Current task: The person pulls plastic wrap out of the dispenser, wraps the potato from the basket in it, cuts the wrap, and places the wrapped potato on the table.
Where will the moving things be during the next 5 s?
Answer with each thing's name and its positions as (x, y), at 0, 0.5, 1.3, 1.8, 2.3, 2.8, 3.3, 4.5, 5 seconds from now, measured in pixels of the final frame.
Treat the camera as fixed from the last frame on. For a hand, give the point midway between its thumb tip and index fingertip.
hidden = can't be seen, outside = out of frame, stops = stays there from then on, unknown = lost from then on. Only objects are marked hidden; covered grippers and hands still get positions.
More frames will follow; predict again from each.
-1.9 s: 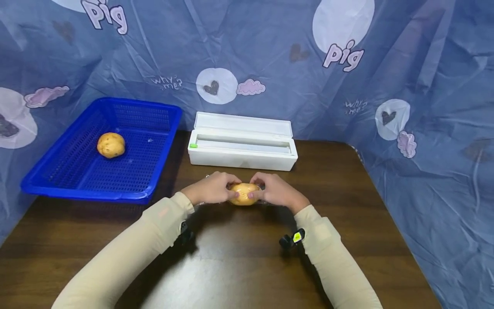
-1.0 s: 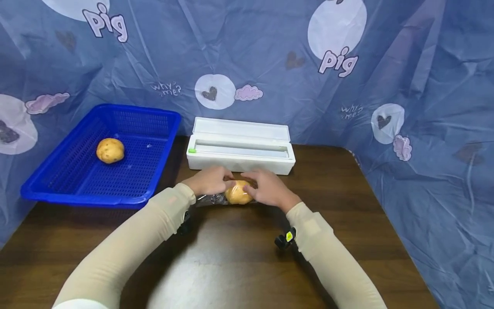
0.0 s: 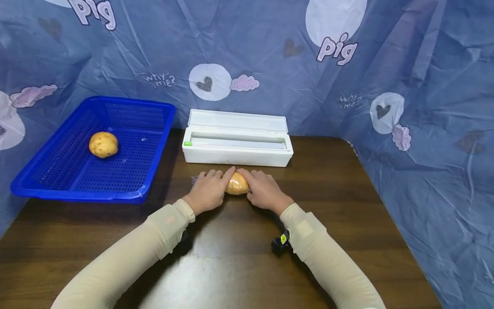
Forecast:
potato in clear plastic wrap: (237, 184) (238, 192) (238, 199) (240, 200) (236, 201) (241, 205) (235, 206) stops
left hand: (228, 178) (223, 194) (220, 207) (231, 215) (226, 220) (245, 204) (239, 196) (237, 186) (238, 193)
right hand: (241, 180) (246, 197) (255, 191) (264, 172) (240, 196) (240, 203) (238, 202) (238, 191) (235, 189)

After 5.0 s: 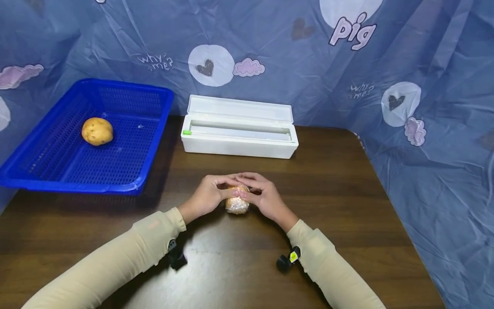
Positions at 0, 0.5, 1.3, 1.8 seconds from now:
right hand: (237, 183) (240, 183) (238, 189) (230, 193)

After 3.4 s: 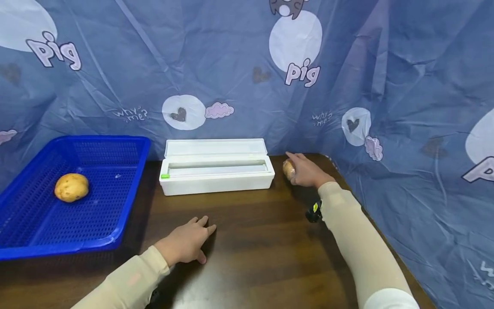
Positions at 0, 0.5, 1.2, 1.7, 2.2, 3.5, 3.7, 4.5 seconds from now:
clear plastic wrap sheet: hidden hidden hidden (224, 164) (222, 166) (213, 165) (211, 165) (219, 163)

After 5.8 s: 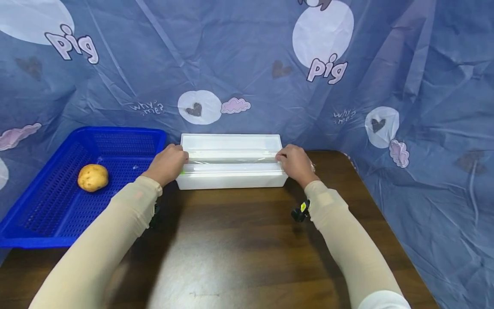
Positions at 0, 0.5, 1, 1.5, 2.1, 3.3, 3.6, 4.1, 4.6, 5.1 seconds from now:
clear plastic wrap sheet: (232, 160) (232, 158) (233, 155) (232, 153) (233, 150) (233, 143) (233, 142) (234, 139) (233, 137) (233, 135)
left hand: (185, 161) (185, 158) (182, 153) (180, 147) (178, 139) (174, 125) (175, 121) (174, 114) (170, 108) (166, 100)
right hand: (273, 157) (274, 154) (277, 150) (278, 145) (280, 137) (285, 126) (287, 123) (289, 117) (292, 111) (296, 104)

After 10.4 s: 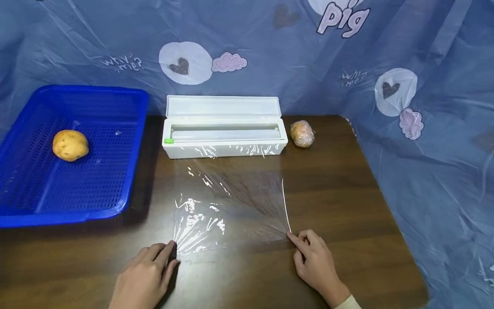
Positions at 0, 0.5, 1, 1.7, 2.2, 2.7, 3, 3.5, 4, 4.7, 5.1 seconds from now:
yellow potato: (70, 145) (70, 145) (70, 145) (75, 143) (79, 130) (184, 168) (225, 205) (232, 218) stops
left hand: (177, 245) (140, 196) (66, 136) (80, 142) (91, 131) (184, 171) (222, 204) (227, 218) (201, 216) (185, 236) (180, 235)
right hand: (287, 236) (287, 227) (300, 220) (303, 215) (303, 215) (301, 215) (296, 215) (292, 215) (259, 230) stops

